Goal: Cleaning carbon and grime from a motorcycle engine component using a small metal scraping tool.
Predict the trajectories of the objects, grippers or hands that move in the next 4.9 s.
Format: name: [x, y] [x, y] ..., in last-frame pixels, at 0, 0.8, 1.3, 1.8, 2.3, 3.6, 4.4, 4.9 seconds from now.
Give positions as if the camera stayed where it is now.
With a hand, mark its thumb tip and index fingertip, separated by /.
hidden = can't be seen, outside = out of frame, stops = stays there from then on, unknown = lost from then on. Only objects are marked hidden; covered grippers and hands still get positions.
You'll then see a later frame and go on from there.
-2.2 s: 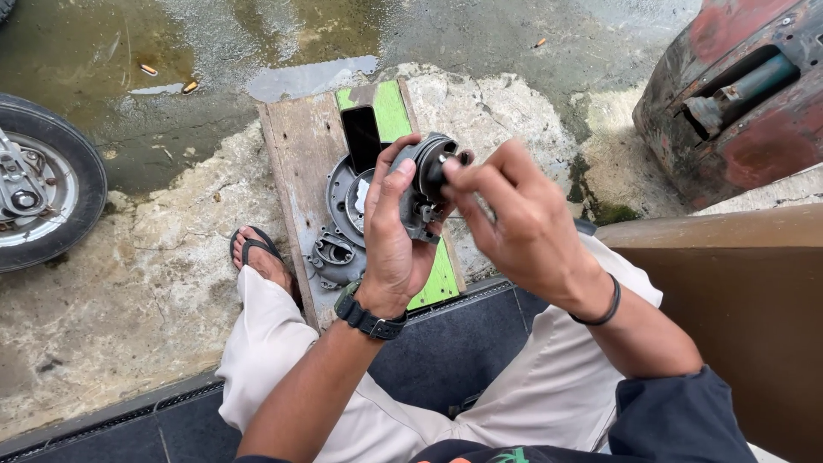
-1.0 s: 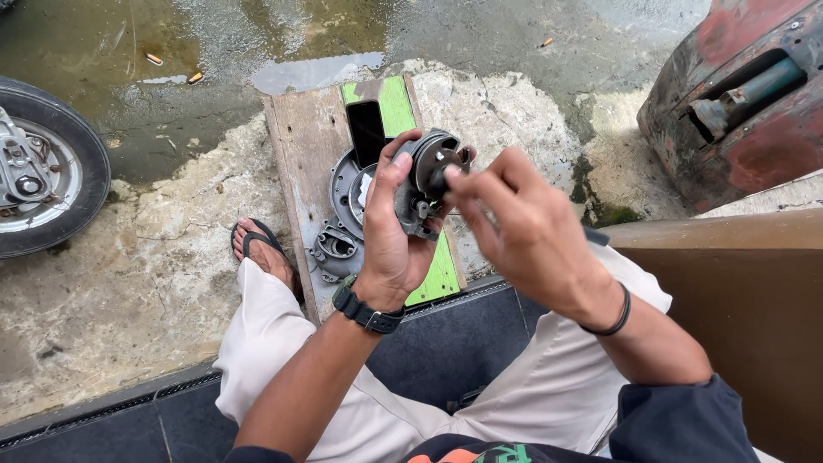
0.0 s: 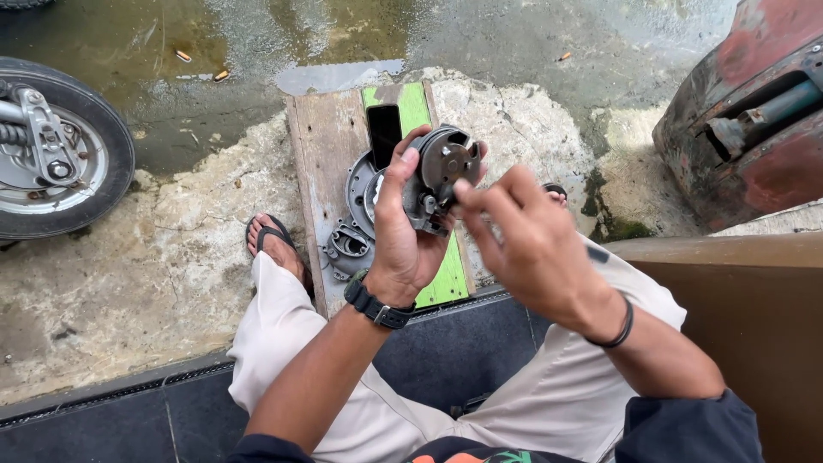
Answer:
black-handled wire brush: [453, 195] [501, 175] [499, 177] [501, 180] [463, 174] [454, 187] [512, 178] [519, 175]
left hand: [412, 158]/[426, 122] [422, 162]/[431, 127] [421, 164]/[429, 128] [431, 166]/[442, 131] [430, 167]/[440, 133] [406, 159]/[429, 128] [404, 153]/[425, 125] [393, 153]/[412, 121]
right hand: [464, 208]/[467, 190] [484, 175]/[488, 154] [480, 178]/[485, 159] [484, 175]/[487, 162] [479, 186]/[476, 172] [470, 202]/[466, 181] [484, 176]/[482, 139] [494, 169]/[490, 137]

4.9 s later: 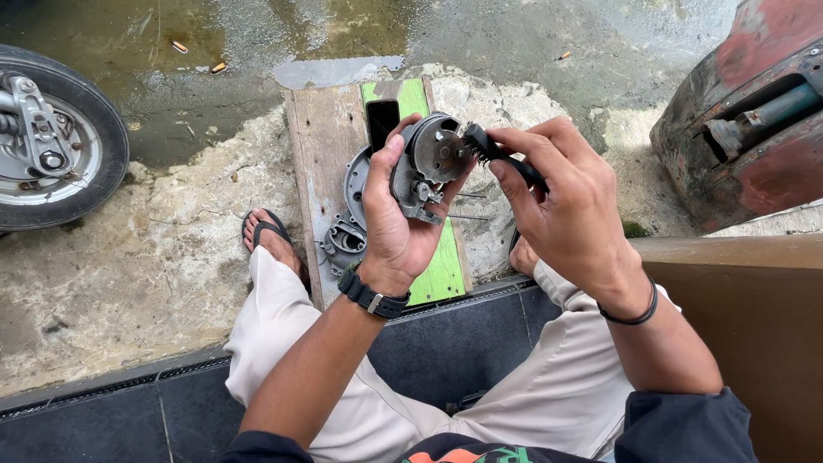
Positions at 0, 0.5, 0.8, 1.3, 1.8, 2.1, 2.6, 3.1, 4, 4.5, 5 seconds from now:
grey metal engine component with round plate: [428, 165] [425, 163] [424, 162] [431, 165] [440, 170] [449, 178] [449, 180] [450, 179] [450, 182] [450, 182] [457, 186]
black-handled wire brush: [522, 170] [512, 177] [494, 173] [469, 160] [547, 150] [534, 160] [547, 142] [523, 173] [541, 163] [519, 181] [544, 166]
left hand: [395, 146]/[414, 114] [398, 144]/[411, 108] [399, 144]/[409, 108] [409, 149]/[414, 112] [417, 149]/[429, 116] [431, 155]/[442, 125] [433, 158]/[443, 128] [431, 158]/[445, 130] [431, 161]/[443, 127] [432, 161]/[446, 132] [441, 163]/[453, 132]
right hand: [497, 164]/[493, 130] [489, 183]/[482, 148] [488, 181]/[488, 161] [486, 178]/[486, 160] [508, 148]/[512, 133] [514, 134]/[513, 127] [534, 110]/[527, 94] [506, 146]/[498, 136] [523, 130]/[515, 123] [493, 153]/[493, 150] [527, 134]/[516, 133]

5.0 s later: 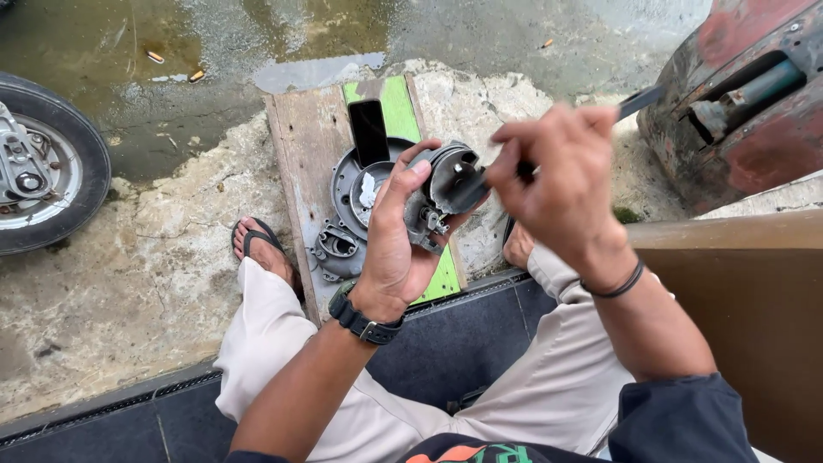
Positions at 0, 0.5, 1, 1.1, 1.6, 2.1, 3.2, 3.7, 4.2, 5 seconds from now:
black-handled wire brush: [527, 167] [545, 147] [521, 171] [532, 159] [533, 162] [512, 185] [506, 187] [517, 179] [544, 153] [552, 152]
left hand: [423, 171]/[434, 138] [420, 172]/[432, 140] [418, 169]/[430, 138] [419, 169]/[431, 135] [416, 169]/[428, 134] [413, 166]/[423, 134] [427, 174]/[434, 141] [428, 174]/[434, 141] [434, 177]/[439, 140] [437, 179]/[444, 142]
right hand: [509, 136]/[497, 136] [531, 119]/[514, 114] [502, 143]/[493, 143] [513, 131]/[504, 131] [515, 133]/[503, 131] [488, 157]/[485, 162] [481, 163]/[479, 165] [499, 152]/[492, 154] [529, 126]/[519, 120] [535, 125]/[526, 117]

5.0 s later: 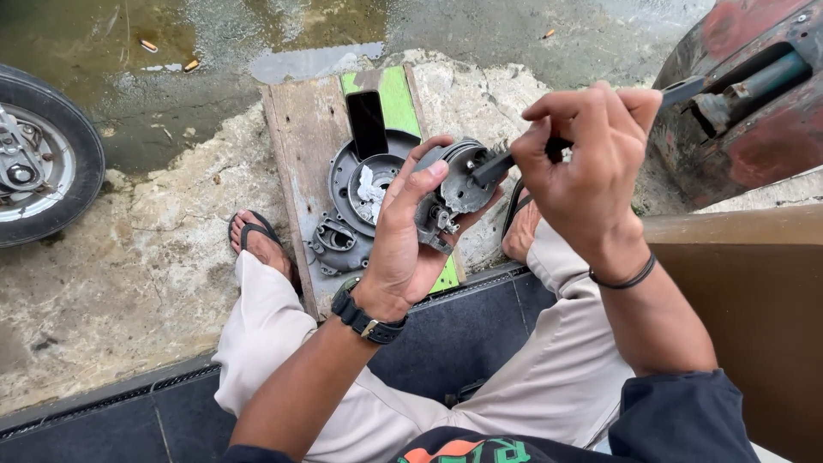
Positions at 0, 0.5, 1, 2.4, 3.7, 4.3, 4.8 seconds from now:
grey metal engine component with round plate: [453, 189] [453, 191] [442, 186] [459, 199] [451, 197] [441, 192] [434, 192]
black-handled wire brush: [557, 147] [544, 157] [516, 182] [531, 170] [550, 161] [527, 180] [537, 168]
left hand: [440, 173]/[447, 136] [439, 175]/[444, 139] [431, 169]/[439, 133] [450, 181]/[458, 150] [437, 181]/[444, 142] [427, 177]/[435, 139] [422, 178]/[428, 135]
right hand: [540, 119]/[531, 111] [526, 129]/[515, 124] [493, 154]/[489, 159] [510, 141]/[502, 141] [532, 133]/[523, 132] [509, 155]/[500, 152] [517, 140]/[507, 138]

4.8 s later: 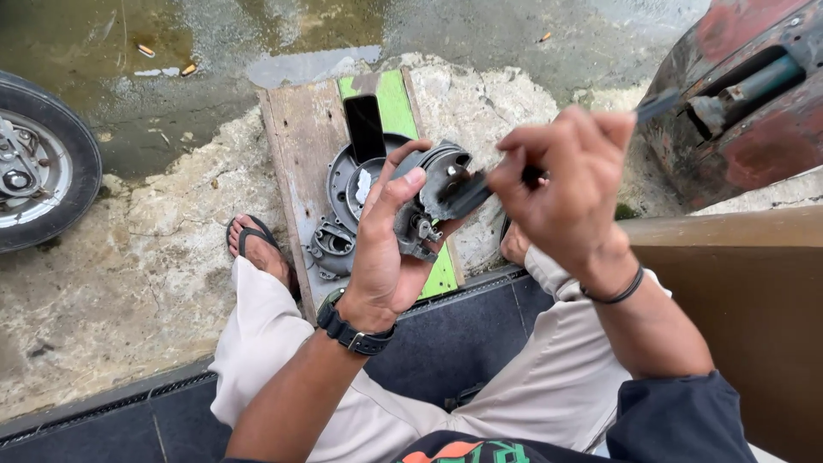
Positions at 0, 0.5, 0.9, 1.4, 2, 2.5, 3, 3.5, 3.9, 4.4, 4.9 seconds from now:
grey metal engine component with round plate: [430, 195] [428, 194] [424, 191] stops
black-handled wire brush: [532, 171] [538, 166] [510, 192] [515, 187] [506, 192] [512, 188] [507, 192] [508, 191] [525, 181] [520, 179] [522, 173]
left hand: [417, 181]/[423, 138] [412, 180]/[420, 136] [406, 176]/[417, 137] [400, 176]/[408, 132] [395, 171]/[405, 132] [398, 176]/[407, 130] stops
right hand: [512, 143]/[502, 141] [520, 136]/[513, 135] [487, 166]/[480, 171] [492, 161]/[490, 163] [481, 167]/[477, 172] [489, 159]/[481, 160] [486, 163]/[480, 164] [490, 159]/[480, 161] [516, 143]/[500, 140] [505, 141]/[498, 133] [513, 133]/[508, 122]

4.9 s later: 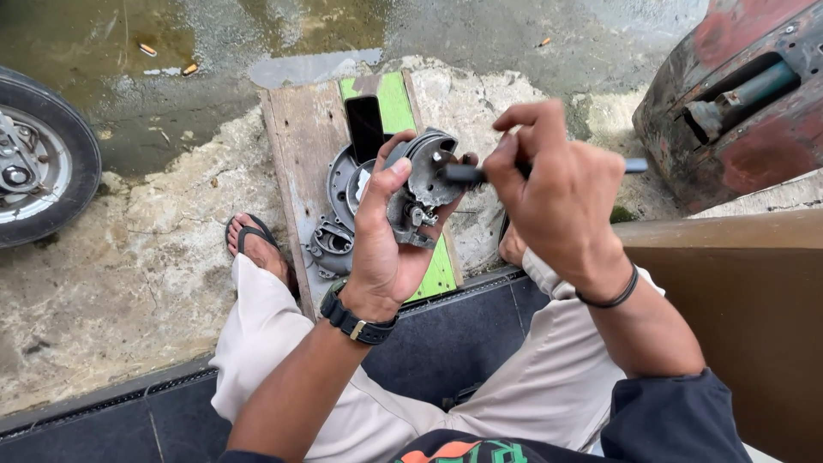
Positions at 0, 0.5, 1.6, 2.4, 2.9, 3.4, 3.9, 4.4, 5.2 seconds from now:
grey metal engine component with round plate: [423, 183] [429, 187] [447, 200] [401, 167] stops
black-handled wire brush: [525, 170] [545, 162] [544, 167] [443, 168] [423, 163] [432, 186] [433, 182] [436, 197] [483, 195]
left hand: [403, 173]/[408, 129] [413, 170]/[423, 133] [426, 173]/[450, 143] [376, 150]/[388, 117] [377, 150]/[397, 119] [380, 151]/[399, 116] [381, 149]/[399, 121] [381, 156]/[397, 121] [380, 154]/[389, 117]
right hand: [516, 129]/[511, 119] [524, 117]/[532, 100] [506, 134]/[518, 120] [451, 184]/[454, 150] [449, 193]/[436, 159] [464, 212]/[444, 180] [461, 208]/[443, 177] [474, 229]/[449, 189] [463, 200]/[465, 155]

